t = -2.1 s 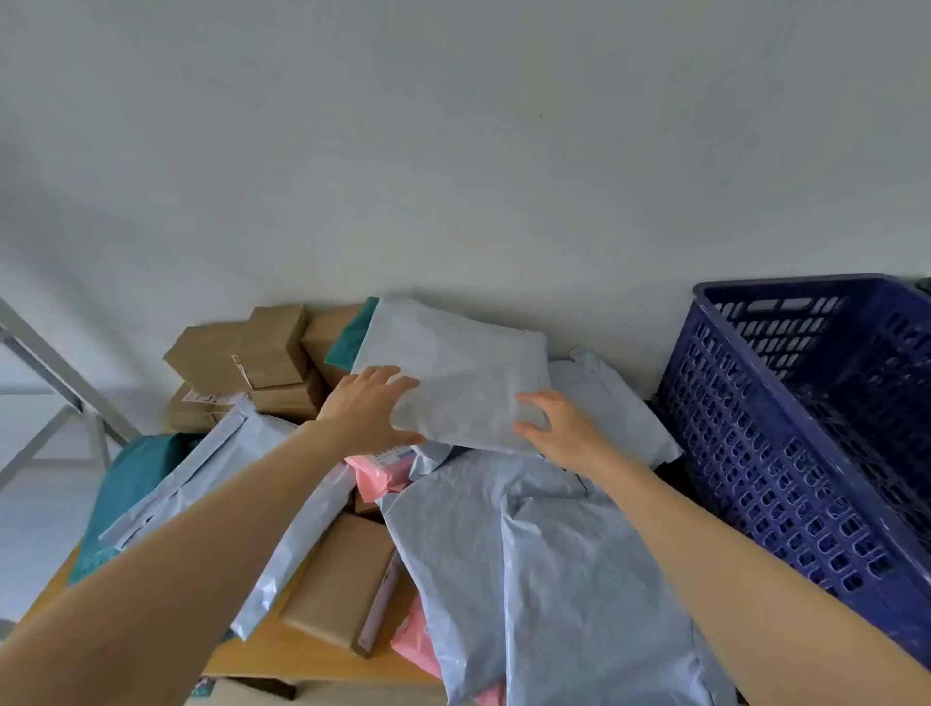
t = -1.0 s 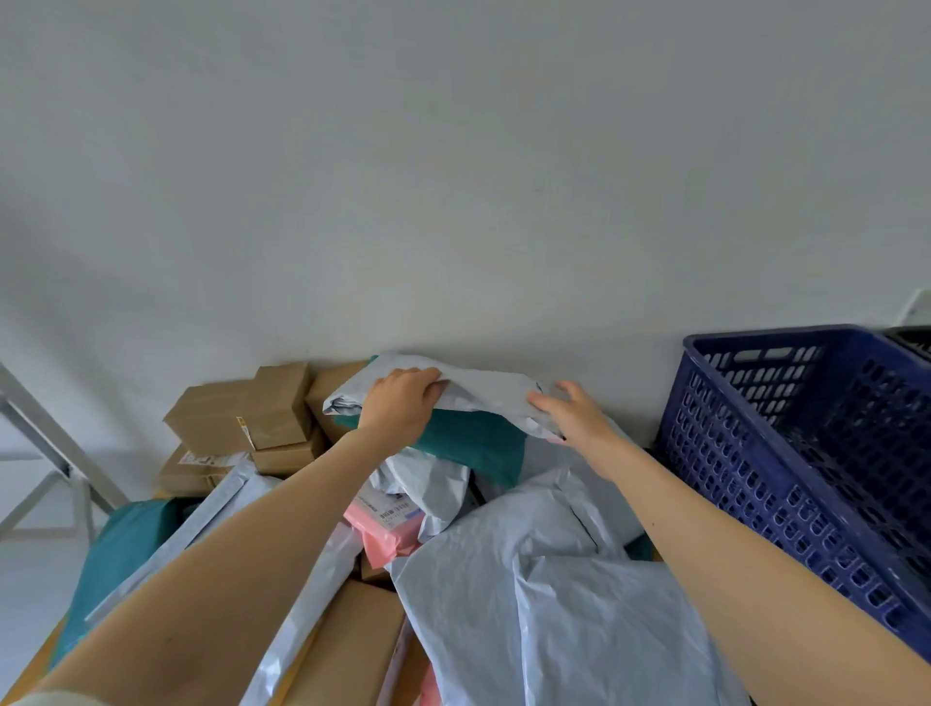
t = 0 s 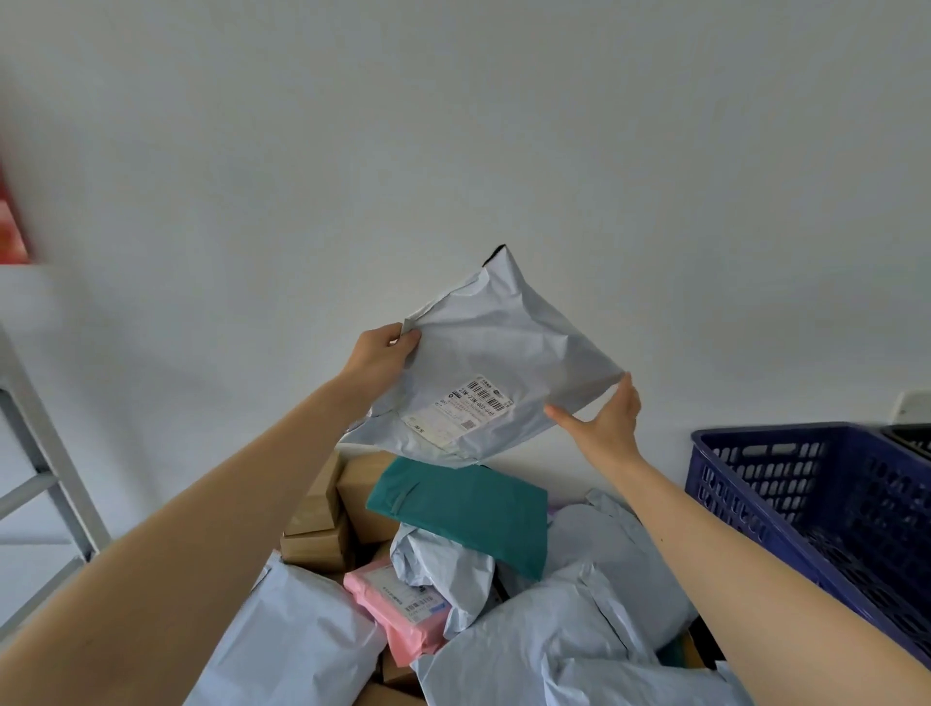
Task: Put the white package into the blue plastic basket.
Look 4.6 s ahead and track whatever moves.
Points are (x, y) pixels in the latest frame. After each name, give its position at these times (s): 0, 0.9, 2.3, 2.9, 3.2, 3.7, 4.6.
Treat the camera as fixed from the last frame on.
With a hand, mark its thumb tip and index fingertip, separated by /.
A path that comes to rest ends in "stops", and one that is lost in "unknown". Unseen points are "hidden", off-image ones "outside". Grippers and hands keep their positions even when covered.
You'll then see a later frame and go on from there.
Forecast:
white plastic mailer package: (480, 371) (460, 401) (785, 560) outside outside outside (873, 563)
left hand: (414, 330)/(420, 350) (375, 358)/(377, 355) (628, 476)/(632, 453) outside outside (926, 560)/(871, 500) (777, 542)/(793, 544)
right hand: (543, 404)/(624, 371) (543, 423)/(548, 385) outside outside outside outside (909, 538)/(880, 524)

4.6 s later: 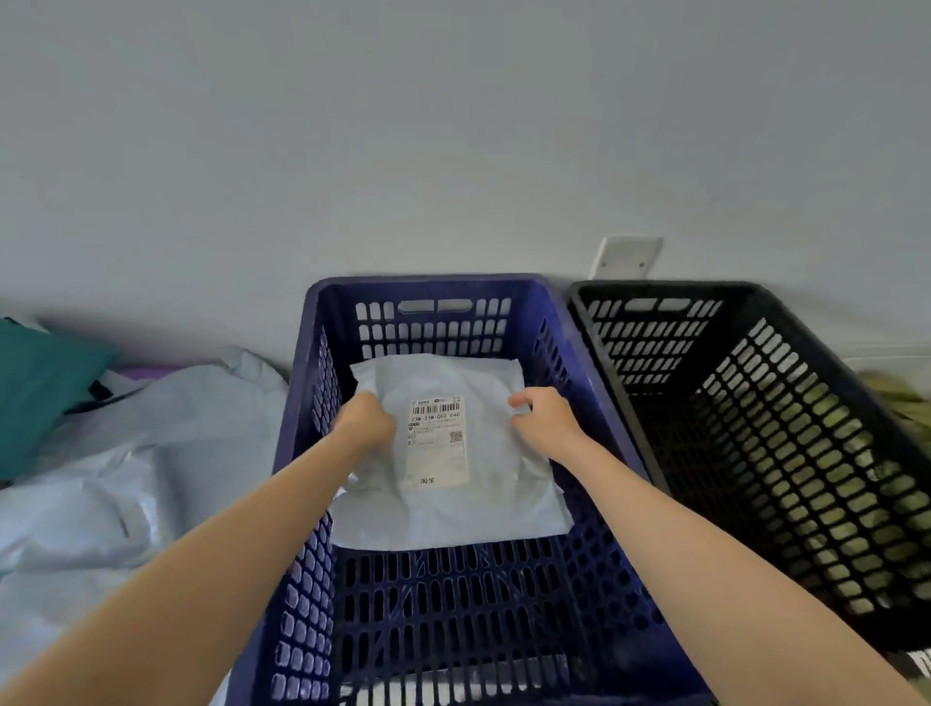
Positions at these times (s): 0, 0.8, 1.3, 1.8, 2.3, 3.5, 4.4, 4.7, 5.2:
white plastic mailer package: (448, 451) (455, 458) (456, 458) (461, 458) (454, 481) stops
white plastic mailer package: (51, 619) (51, 619) (51, 619) (51, 619) (51, 619) (51, 619) (51, 619) (51, 619) (87, 702)
left hand: (372, 423)/(379, 428) (448, 487)/(418, 416) (456, 493)/(441, 425) (433, 459)/(430, 400) (381, 353)/(396, 297) outside outside outside outside
right hand: (521, 418)/(512, 399) (482, 447)/(492, 403) (465, 461)/(477, 416) (473, 428)/(489, 398) (443, 353)/(447, 319) (56, 581)/(85, 508) outside outside outside

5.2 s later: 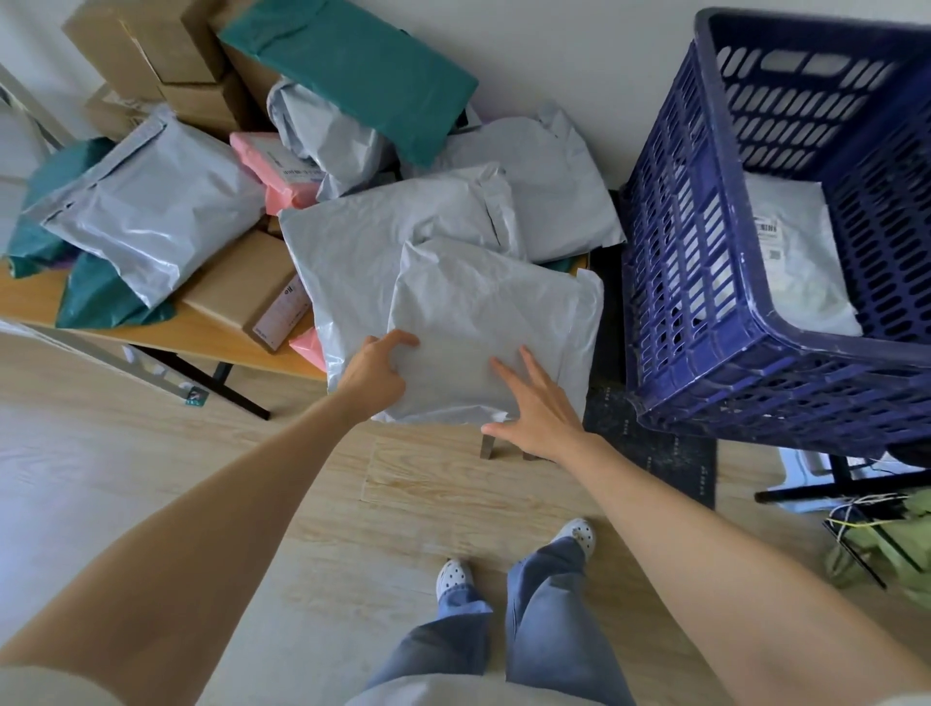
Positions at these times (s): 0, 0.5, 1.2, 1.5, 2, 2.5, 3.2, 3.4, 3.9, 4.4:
white plastic mailer package: (492, 335) (496, 297) (552, 236) (569, 175) (562, 122) (468, 124) (306, 112) (269, 105) (217, 22) (213, 31)
left hand: (381, 375)/(415, 341) (433, 268)/(450, 251) (454, 148)/(453, 149) (465, 124)/(454, 101) outside outside outside outside outside outside
right hand: (483, 425)/(494, 354) (472, 390)/(506, 312) (597, 215)/(585, 190) (626, 122)/(607, 83) (610, 14)/(568, 16) outside/(481, 4) (339, 112)/outside (313, 169)/(398, 89) (267, 136)/(390, 153) (255, 115)/(320, 72)

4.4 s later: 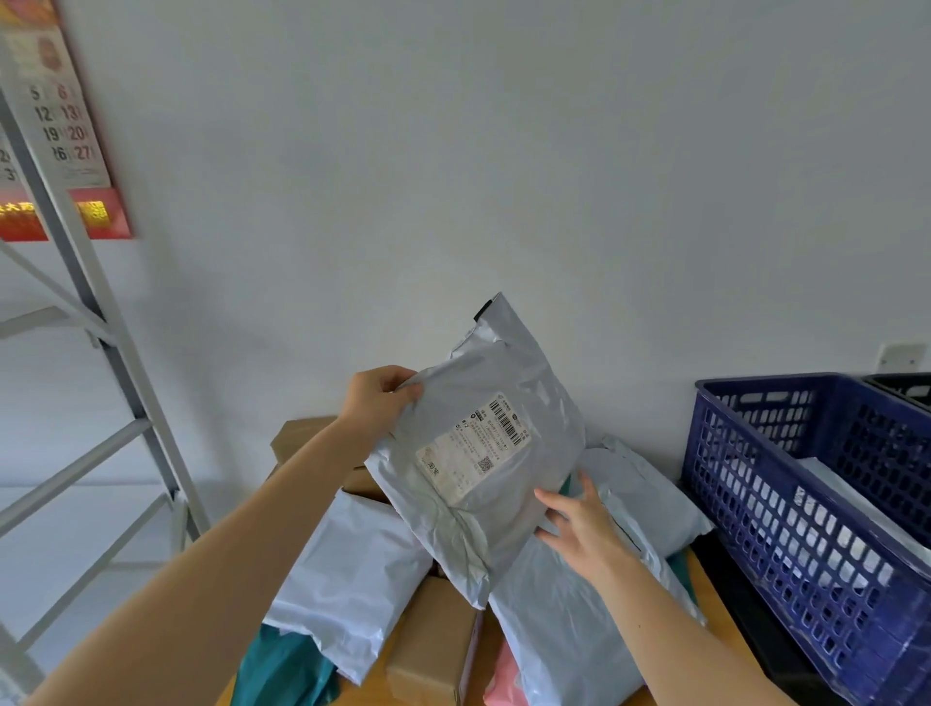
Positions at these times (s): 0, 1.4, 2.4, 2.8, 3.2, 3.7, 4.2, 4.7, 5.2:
white plastic mailer package: (480, 448) (491, 502) outside outside outside outside (930, 455) (841, 495) (818, 493)
left hand: (416, 386)/(423, 383) (413, 475)/(431, 436) (766, 598)/(773, 537) outside outside (921, 437)/(889, 386) (816, 441)/(792, 415) (772, 489)/(740, 464) (765, 465)/(735, 447)
right hand: (531, 495)/(550, 461) (562, 500)/(579, 464) outside outside outside outside outside/(929, 425) (876, 484)/(845, 475) (833, 481)/(832, 461)

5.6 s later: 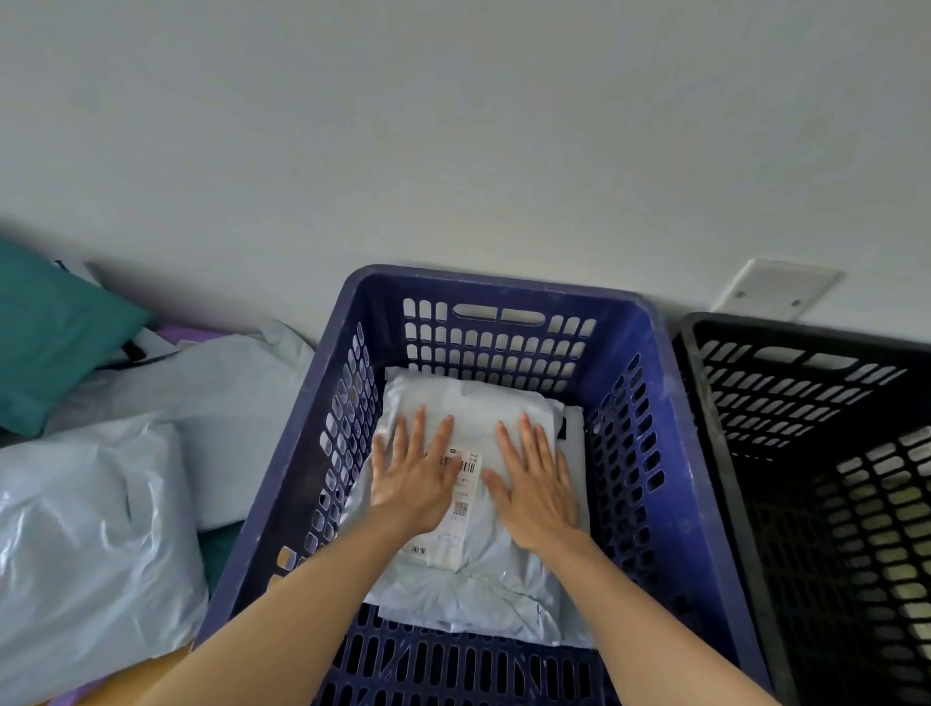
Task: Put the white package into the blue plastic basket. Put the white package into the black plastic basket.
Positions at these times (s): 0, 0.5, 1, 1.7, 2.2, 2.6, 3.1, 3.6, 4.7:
white plastic mailer package: (465, 502) (466, 502) (465, 517) (432, 568) stops
large white plastic mailer package: (84, 546) (84, 546) (84, 546) (84, 546) (84, 546) (84, 546) (84, 546) (84, 546) (0, 526)
left hand: (459, 452)/(447, 409) (458, 461)/(442, 418) (455, 450)/(443, 402) (94, 473)/(134, 389) outside outside outside outside outside
right hand: (486, 464)/(506, 417) (481, 465)/(497, 420) (499, 448)/(524, 401) (259, 465)/(323, 378) outside outside outside outside/(19, 597) outside

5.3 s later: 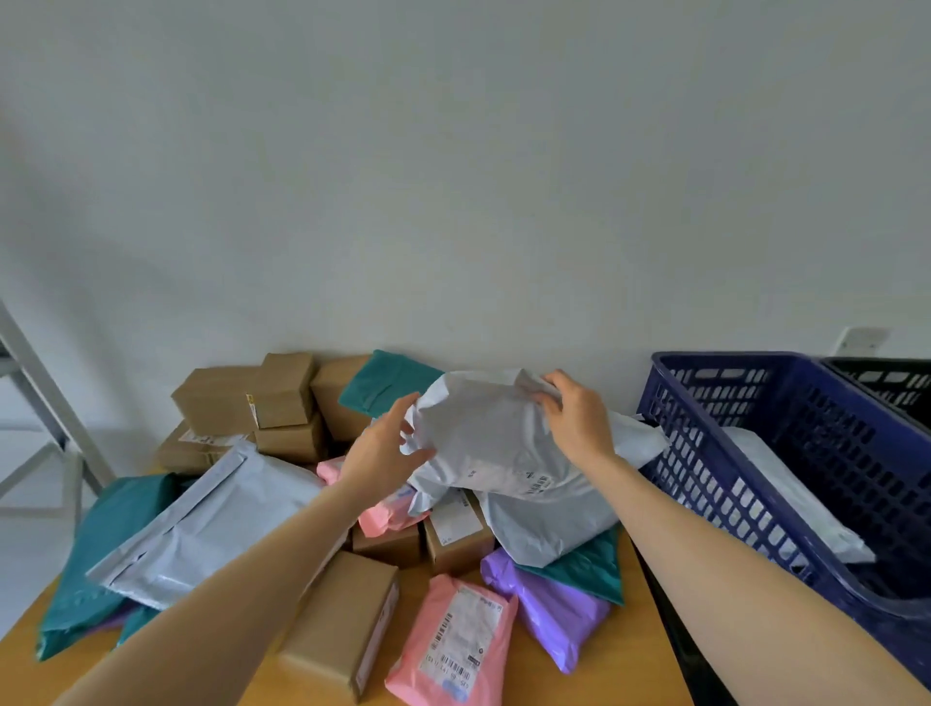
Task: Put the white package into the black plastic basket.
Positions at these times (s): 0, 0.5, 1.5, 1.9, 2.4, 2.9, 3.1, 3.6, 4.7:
large white plastic mailer package: (502, 440) (480, 424) (413, 421) (419, 356) (377, 361) (404, 411) (447, 429) (577, 488) outside
left hand: (435, 448)/(418, 392) (429, 361)/(406, 291) (368, 343)/(366, 342) (311, 284)/(297, 292) (246, 319)/(239, 316) (270, 406)/(282, 355) (326, 426)/(338, 372) (450, 465)/(481, 410) outside
right hand: (541, 389)/(541, 386) (497, 361)/(496, 366) (446, 437)/(457, 408) (414, 452)/(467, 438) (416, 426)/(442, 383) (461, 457)/(500, 392) (515, 470)/(565, 401) (707, 547)/(769, 457) outside

